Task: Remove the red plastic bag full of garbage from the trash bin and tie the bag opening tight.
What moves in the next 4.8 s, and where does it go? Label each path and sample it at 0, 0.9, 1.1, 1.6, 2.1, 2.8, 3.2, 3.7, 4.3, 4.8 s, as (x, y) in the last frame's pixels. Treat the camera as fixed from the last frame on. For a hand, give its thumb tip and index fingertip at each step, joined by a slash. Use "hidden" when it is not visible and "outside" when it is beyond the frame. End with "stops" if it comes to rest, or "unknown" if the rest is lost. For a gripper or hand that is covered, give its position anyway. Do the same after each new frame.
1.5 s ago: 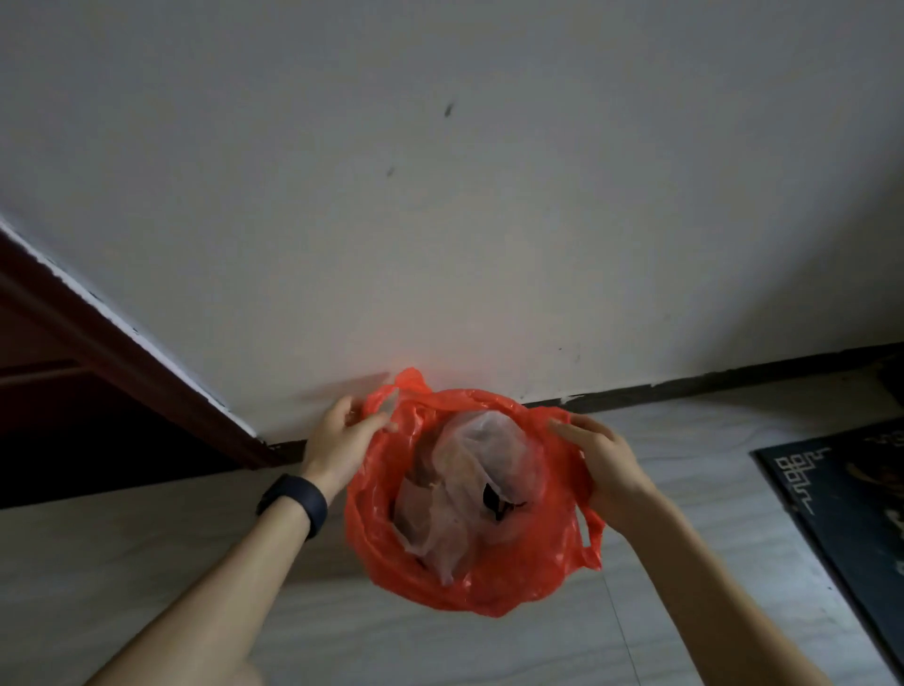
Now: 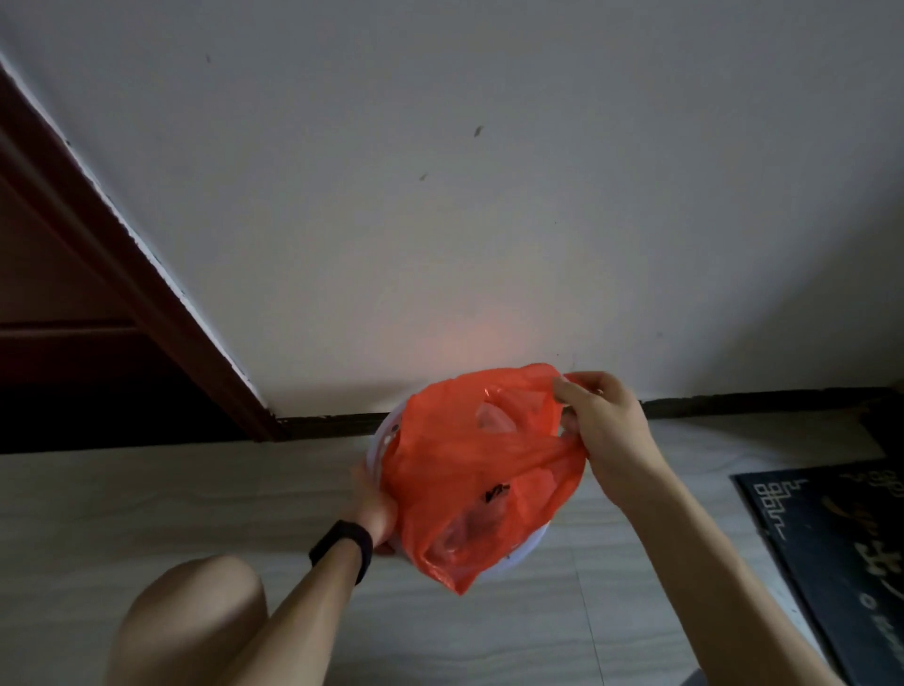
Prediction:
red plastic garbage bag: (475, 472) (475, 469) (469, 465) (484, 451) (495, 446) (561, 431) (387, 447) (124, 630) (143, 675) (118, 675)
left hand: (383, 470)/(378, 467) (399, 514)/(407, 523) (398, 540)/(395, 540) (400, 517)/(396, 519) (384, 532)/(375, 532) (382, 492)/(371, 491) (281, 424)/(290, 399) (94, 626)/(71, 549) (153, 579)/(153, 562) (106, 575)/(100, 566)
right hand: (552, 384)/(553, 389) (545, 432)/(569, 467) (560, 374)/(556, 395) (592, 345)/(586, 361) (631, 317)/(630, 333) (592, 219)/(600, 269) (355, 193)/(403, 276) (51, 499)/(120, 546) (118, 516)/(126, 538) (93, 675)/(137, 515)

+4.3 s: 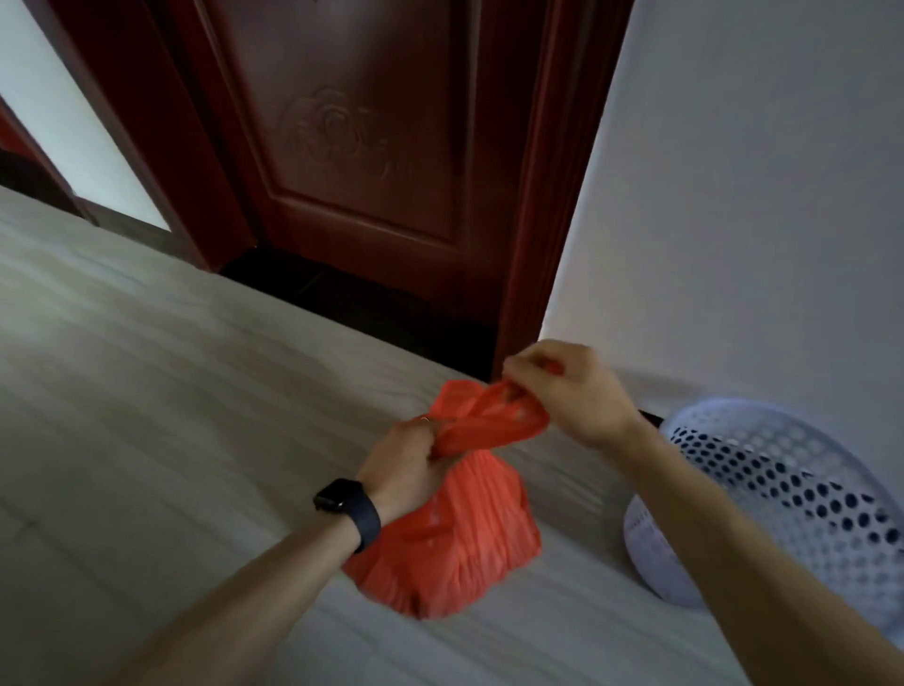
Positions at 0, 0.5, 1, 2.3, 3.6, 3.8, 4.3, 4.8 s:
red plastic garbage bag: (455, 521) (430, 508) (440, 506) (448, 524) (457, 532) (454, 538) (443, 541) (443, 539)
left hand: (469, 443)/(462, 430) (452, 415)/(442, 407) (399, 431)/(406, 420) (414, 426)/(435, 432) (454, 456)/(456, 435) (450, 462)/(461, 446) (456, 463)/(452, 478) (459, 440)/(454, 467)
right hand: (503, 364)/(504, 386) (421, 494)/(467, 382) (497, 411)/(482, 417) (478, 427)/(480, 442) (471, 453)/(458, 456) (447, 429)/(441, 463) (471, 426)/(463, 455) (478, 481)/(473, 470)

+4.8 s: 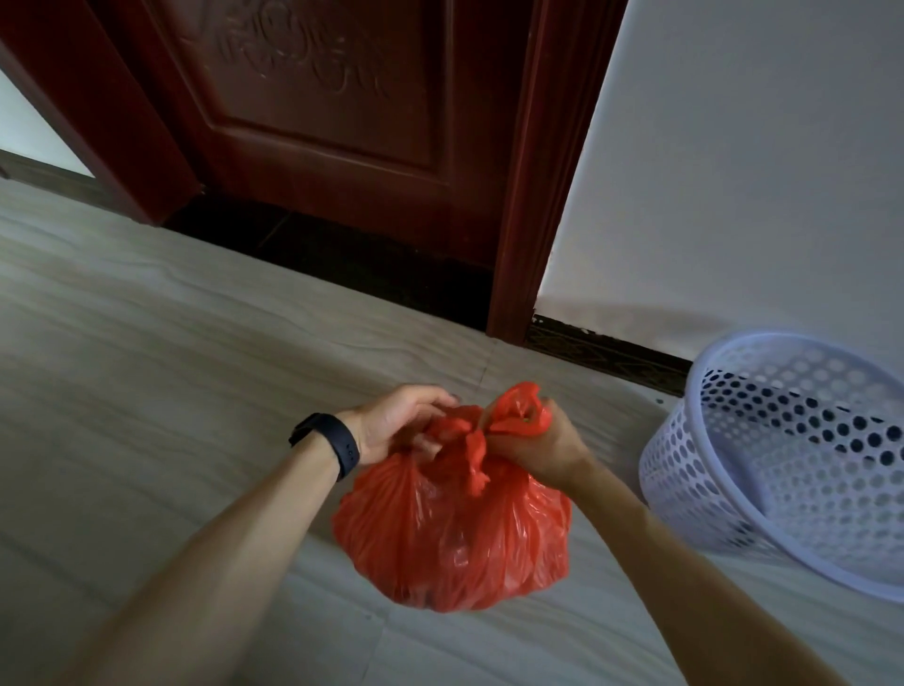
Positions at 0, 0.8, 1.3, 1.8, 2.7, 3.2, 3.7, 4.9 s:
red plastic garbage bag: (455, 515) (460, 511) (469, 525) (468, 520) (469, 523) (475, 520) (473, 531) (466, 526)
left hand: (464, 403)/(461, 434) (460, 371)/(431, 342) (429, 396)/(409, 360) (371, 461)/(368, 400) (429, 445)/(403, 446) (454, 449)/(457, 466) (463, 453)/(462, 439) (478, 448)/(484, 450)
right hand: (488, 446)/(482, 434) (467, 411)/(467, 402) (499, 398)/(502, 428) (562, 458)/(577, 483) (514, 516)/(539, 492) (504, 458)/(491, 490) (482, 456)/(472, 468) (485, 466)/(490, 454)

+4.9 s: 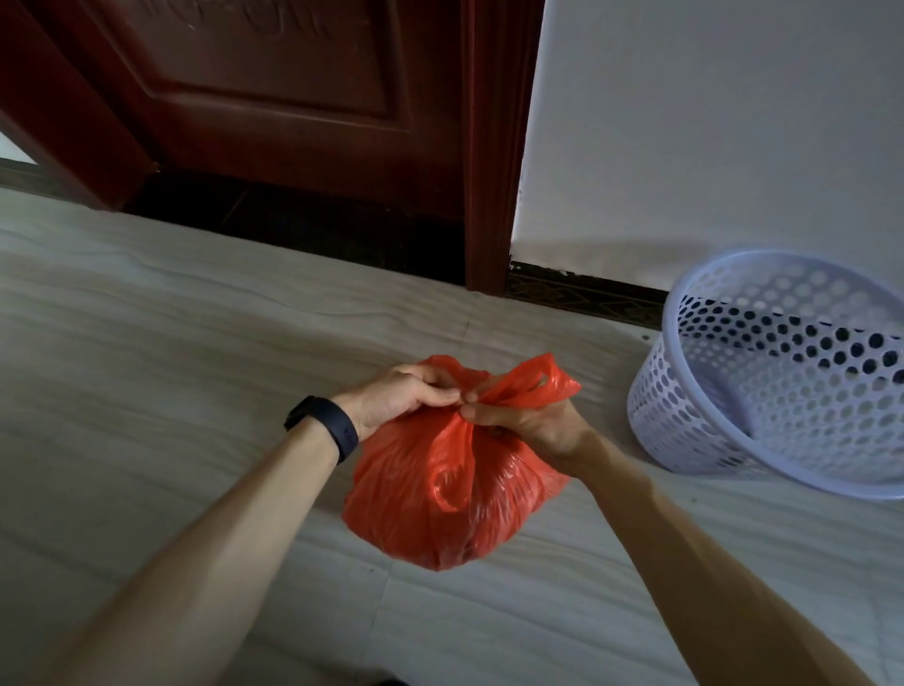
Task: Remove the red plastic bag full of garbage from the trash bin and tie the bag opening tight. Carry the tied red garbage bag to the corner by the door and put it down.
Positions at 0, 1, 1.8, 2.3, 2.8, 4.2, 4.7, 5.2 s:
red plastic garbage bag: (449, 474) (446, 475) (454, 480) (462, 480) (476, 474) (357, 238) hidden hidden
left hand: (456, 398)/(462, 399) (463, 386)/(471, 390) (444, 388)/(448, 378) (420, 421)/(423, 421) (464, 419)/(464, 414) (352, 363)/(348, 340) unknown
right hand: (462, 415)/(470, 403) (465, 394)/(480, 388) (477, 394)/(476, 391) (507, 428)/(528, 447) (554, 363)/(546, 376) (370, 191)/(329, 146) unknown

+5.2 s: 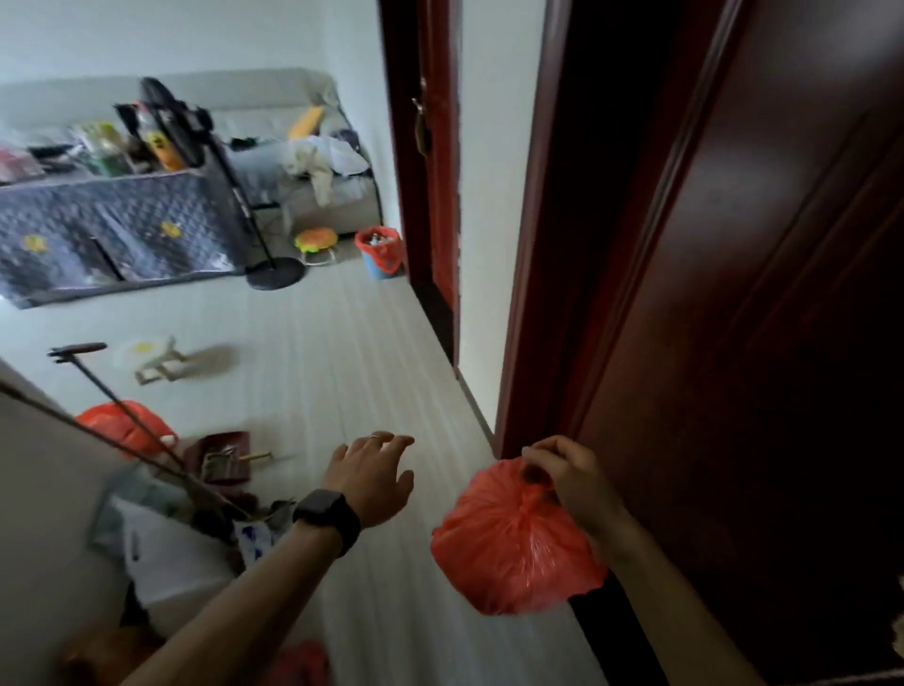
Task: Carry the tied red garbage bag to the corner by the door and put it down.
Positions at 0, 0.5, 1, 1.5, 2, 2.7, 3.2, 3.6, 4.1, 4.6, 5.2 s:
red plastic garbage bag: (514, 540) (363, 379) (291, 226) (268, 130) (174, 105) (33, 99) outside outside outside outside outside
left hand: (415, 466)/(414, 429) (264, 343)/(256, 316) (216, 234)/(208, 219) (188, 172)/(177, 163) (111, 138)/(98, 131) outside outside outside outside outside outside
right hand: (523, 453)/(522, 463) (371, 278)/(368, 288) (306, 187)/(304, 196) (254, 113)/(256, 123) (169, 94)/(169, 99) outside outside outside outside outside outside

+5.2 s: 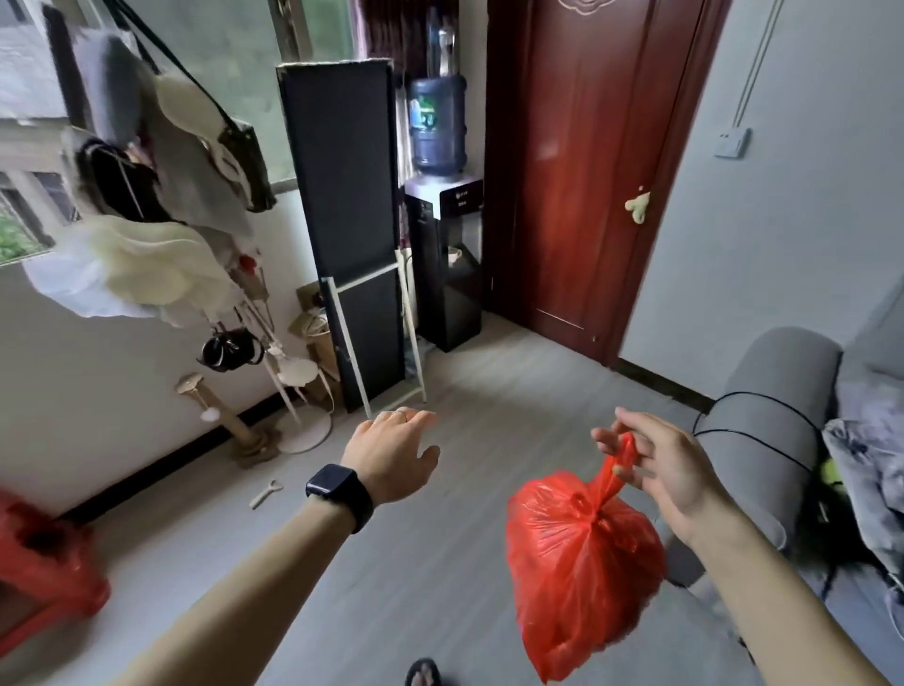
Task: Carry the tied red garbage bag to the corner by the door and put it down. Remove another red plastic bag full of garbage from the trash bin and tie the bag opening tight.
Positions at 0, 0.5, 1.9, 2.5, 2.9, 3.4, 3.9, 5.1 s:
red plastic garbage bag: (582, 566) (580, 304) (694, 297) (693, 338) (695, 336) (702, 240) hidden hidden
left hand: (439, 446)/(438, 411) (532, 301)/(541, 293) (678, 260)/(681, 254) (680, 294)/(698, 277) (677, 293)/(698, 277) (674, 228)/(676, 224) (598, 155)/(593, 146) (430, 347)/(383, 362)
right hand: (614, 411)/(612, 426) (631, 282)/(634, 286) (708, 297)/(705, 300) (707, 336)/(704, 341) (701, 340)/(700, 339) (690, 217)/(689, 223) (631, 131)/(627, 134) (379, 268)/(369, 278)

